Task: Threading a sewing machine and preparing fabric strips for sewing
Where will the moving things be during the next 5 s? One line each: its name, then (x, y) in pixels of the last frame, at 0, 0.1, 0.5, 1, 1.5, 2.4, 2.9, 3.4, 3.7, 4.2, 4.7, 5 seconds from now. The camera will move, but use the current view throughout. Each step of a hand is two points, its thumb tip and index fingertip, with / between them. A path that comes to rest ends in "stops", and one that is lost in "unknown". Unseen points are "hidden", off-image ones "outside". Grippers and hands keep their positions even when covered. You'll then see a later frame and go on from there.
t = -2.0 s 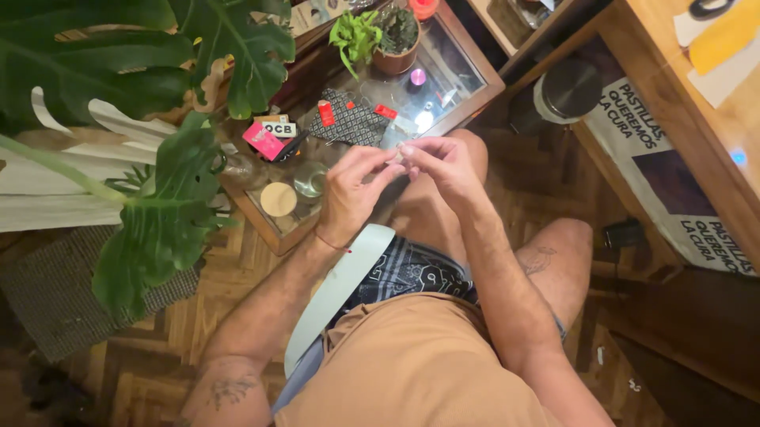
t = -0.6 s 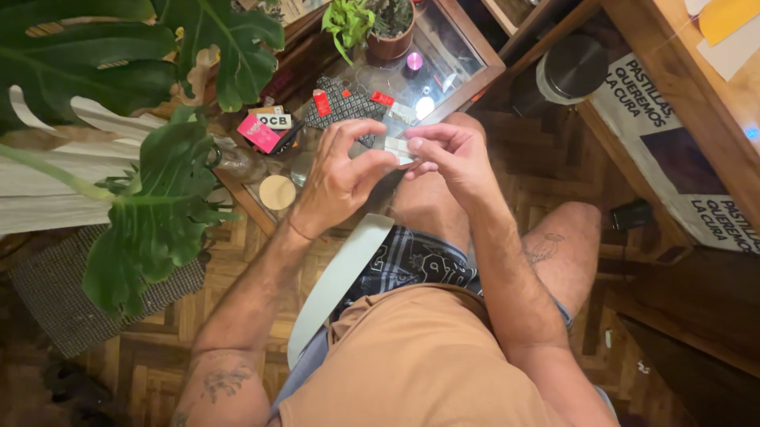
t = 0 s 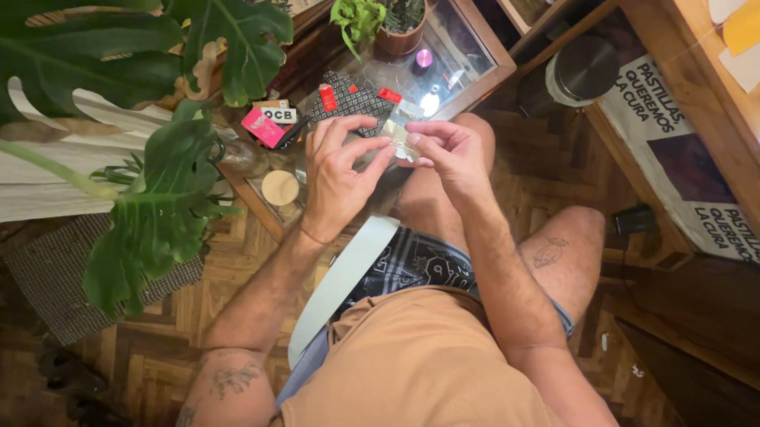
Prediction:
small silver needle packet: (400, 140) (399, 139) (394, 135) (384, 125) (362, 114) (382, 122) stops
sewing machine needle: hidden hidden hidden hidden hidden (744, 324) outside outside outside outside outside outside
left hand: (395, 148)/(388, 147) (392, 147)/(386, 145) (383, 141)/(379, 138) (360, 120)/(360, 123) (337, 109)/(341, 114) (740, 313)/(735, 317) outside outside outside outside outside outside
right hand: (411, 139)/(409, 127) (410, 138)/(408, 125) (405, 134)/(403, 124) (395, 125)/(395, 117) (371, 113)/(371, 105) (722, 333)/(745, 328) outside outside outside outside outside outside

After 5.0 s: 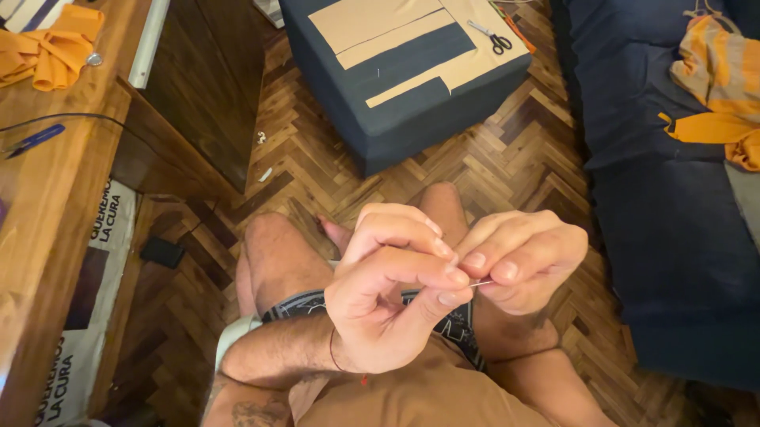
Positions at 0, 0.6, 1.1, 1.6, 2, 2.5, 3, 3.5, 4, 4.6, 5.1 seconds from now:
sewing machine needle: (479, 283) (473, 295) (468, 291) (466, 288) (427, 242) (331, 249) (242, 351) outside outside outside hidden
left hand: (459, 287)/(453, 277) (450, 296)/(443, 288) (445, 295)/(437, 286) (444, 293)/(433, 283) (402, 254)/(405, 243) (322, 270)/(310, 278) (256, 364)/(250, 377) outside outside outside outside
right hand: (483, 288)/(494, 276) (469, 305)/(488, 287) (473, 300)/(482, 279) (475, 293)/(479, 274) (431, 255)/(441, 243) (343, 241)/(338, 223) (239, 345)/(245, 334) outside outside (31, 375)/(24, 380) (48, 325)/(48, 331)

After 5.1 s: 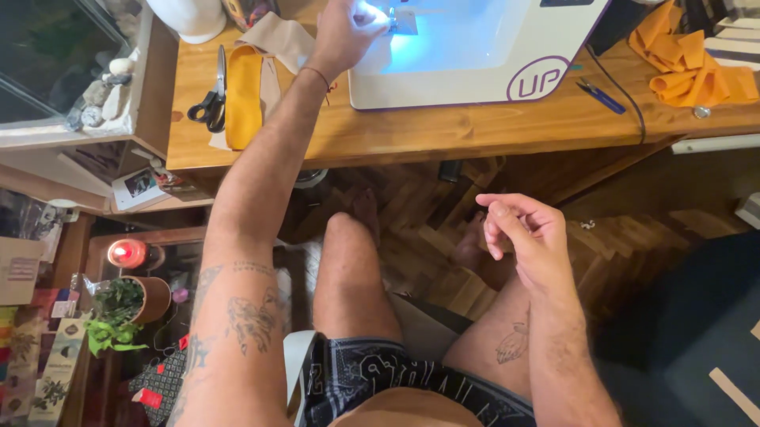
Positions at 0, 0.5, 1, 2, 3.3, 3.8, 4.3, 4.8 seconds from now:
left hand: (388, 26)/(360, 24) (392, 27)/(374, 17) (396, 23)/(385, 28) (394, 24)/(374, 20) (388, 20)/(387, 24) (394, 27)/(390, 21) (399, 33)/(371, 0) (403, 23)/(395, 15)
right hand: (493, 207)/(479, 201) (499, 209)/(484, 204) (495, 211)/(480, 204) (470, 176)/(458, 169) (394, 24)/(408, 13) (396, 28)/(409, 13) (407, 19)/(416, 3) (421, 8)/outside

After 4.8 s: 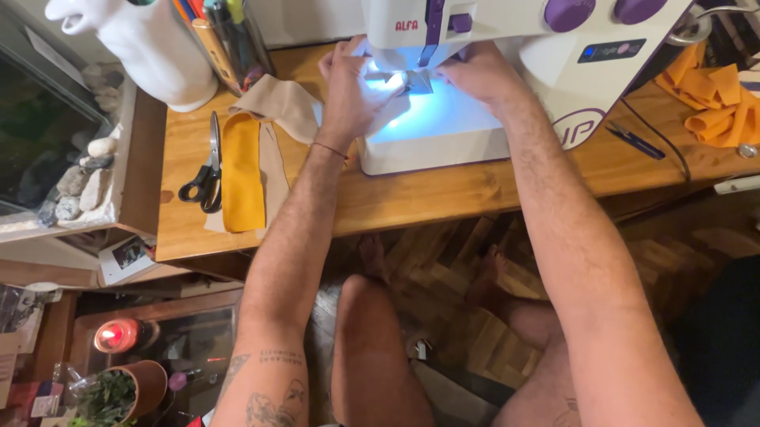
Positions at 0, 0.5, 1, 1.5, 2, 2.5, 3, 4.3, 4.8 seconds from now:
left hand: (410, 84)/(401, 75) (411, 79)/(398, 77) (410, 81)/(399, 78) (411, 80)/(398, 79) (406, 79)/(390, 71) (404, 76)/(389, 68) (400, 75)/(389, 66) stops
right hand: (429, 66)/(428, 52) (418, 75)/(421, 52) (436, 75)/(436, 70) (434, 66)/(421, 67) (430, 67)/(428, 53) (424, 62)/(433, 35) (437, 67)/(442, 33) (423, 72)/(439, 31) (452, 72)/(451, 35)

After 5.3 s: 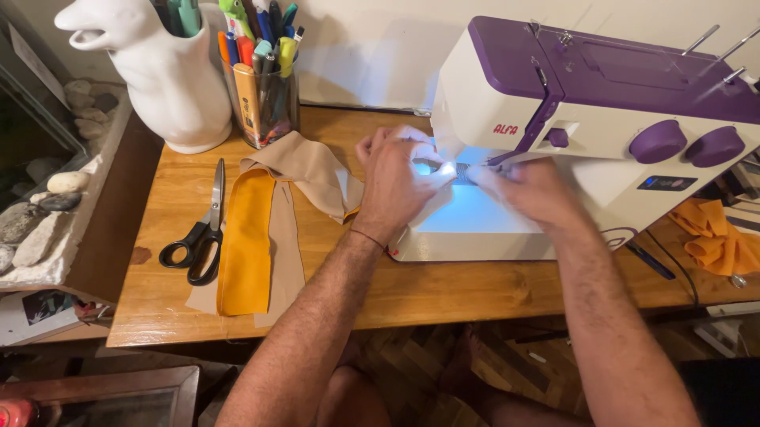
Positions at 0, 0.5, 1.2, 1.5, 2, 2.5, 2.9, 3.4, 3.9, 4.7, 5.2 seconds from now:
blue thread snips: (651, 261) (651, 261) (651, 261) (651, 261) (651, 261) (651, 261) (651, 261) (651, 261) (651, 261) (650, 264) (607, 289)
thin light sewing thread: hidden hidden hidden hidden hidden hidden hidden (455, 168) (507, 291) (528, 321) (520, 321)
left hand: (449, 172)/(443, 163) (436, 165)/(434, 158) (467, 183)/(457, 174) (467, 189)/(458, 181) (467, 181)/(453, 178) (475, 191)/(470, 182) (456, 178)/(449, 171) (457, 180)/(441, 177) (474, 215)/(466, 219) (535, 329)/(520, 320) (533, 333)/(517, 321)
right hand: (488, 177)/(486, 163) (466, 192)/(469, 193) (468, 203)/(474, 203) (467, 172)/(474, 167) (470, 189)/(470, 180) (471, 188)/(465, 183) (471, 168)/(479, 142) (462, 174)/(480, 191) (522, 333)/(519, 332) (640, 272)/(648, 262) (627, 280)/(595, 282)

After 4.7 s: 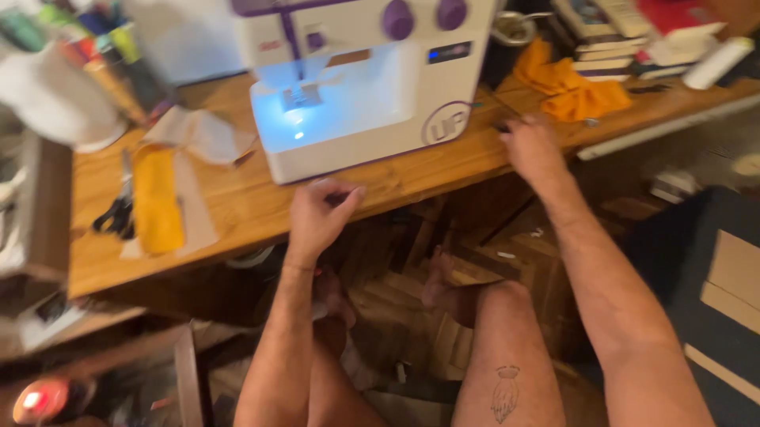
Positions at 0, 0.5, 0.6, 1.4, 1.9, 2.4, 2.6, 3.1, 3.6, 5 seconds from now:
blue thread snips: (506, 128) (420, 148) (371, 163) hidden hidden (502, 135) stops
thin light sewing thread: (360, 190) (354, 191) (351, 191) hidden hidden (300, 122) (290, 117) (292, 99) stops
left hand: (363, 193)/(357, 191) (362, 196)/(355, 193) (362, 197)/(354, 193) (339, 306)/(335, 304) (312, 164)/(312, 143) (299, 127)/(297, 124) (284, 117)/(283, 115) (276, 99)/(276, 99) (274, 93)/(274, 97) (274, 96)/(286, 96)
right hand: (499, 137)/(507, 128) (420, 135)/(418, 148) (379, 148)/(385, 167) (451, 145)/(459, 158) (459, 144)/(466, 121) (311, 126)/(286, 113) (299, 121)/(293, 113) (309, 103)/(309, 93) (310, 101)/(318, 100) (304, 97)/(299, 101)

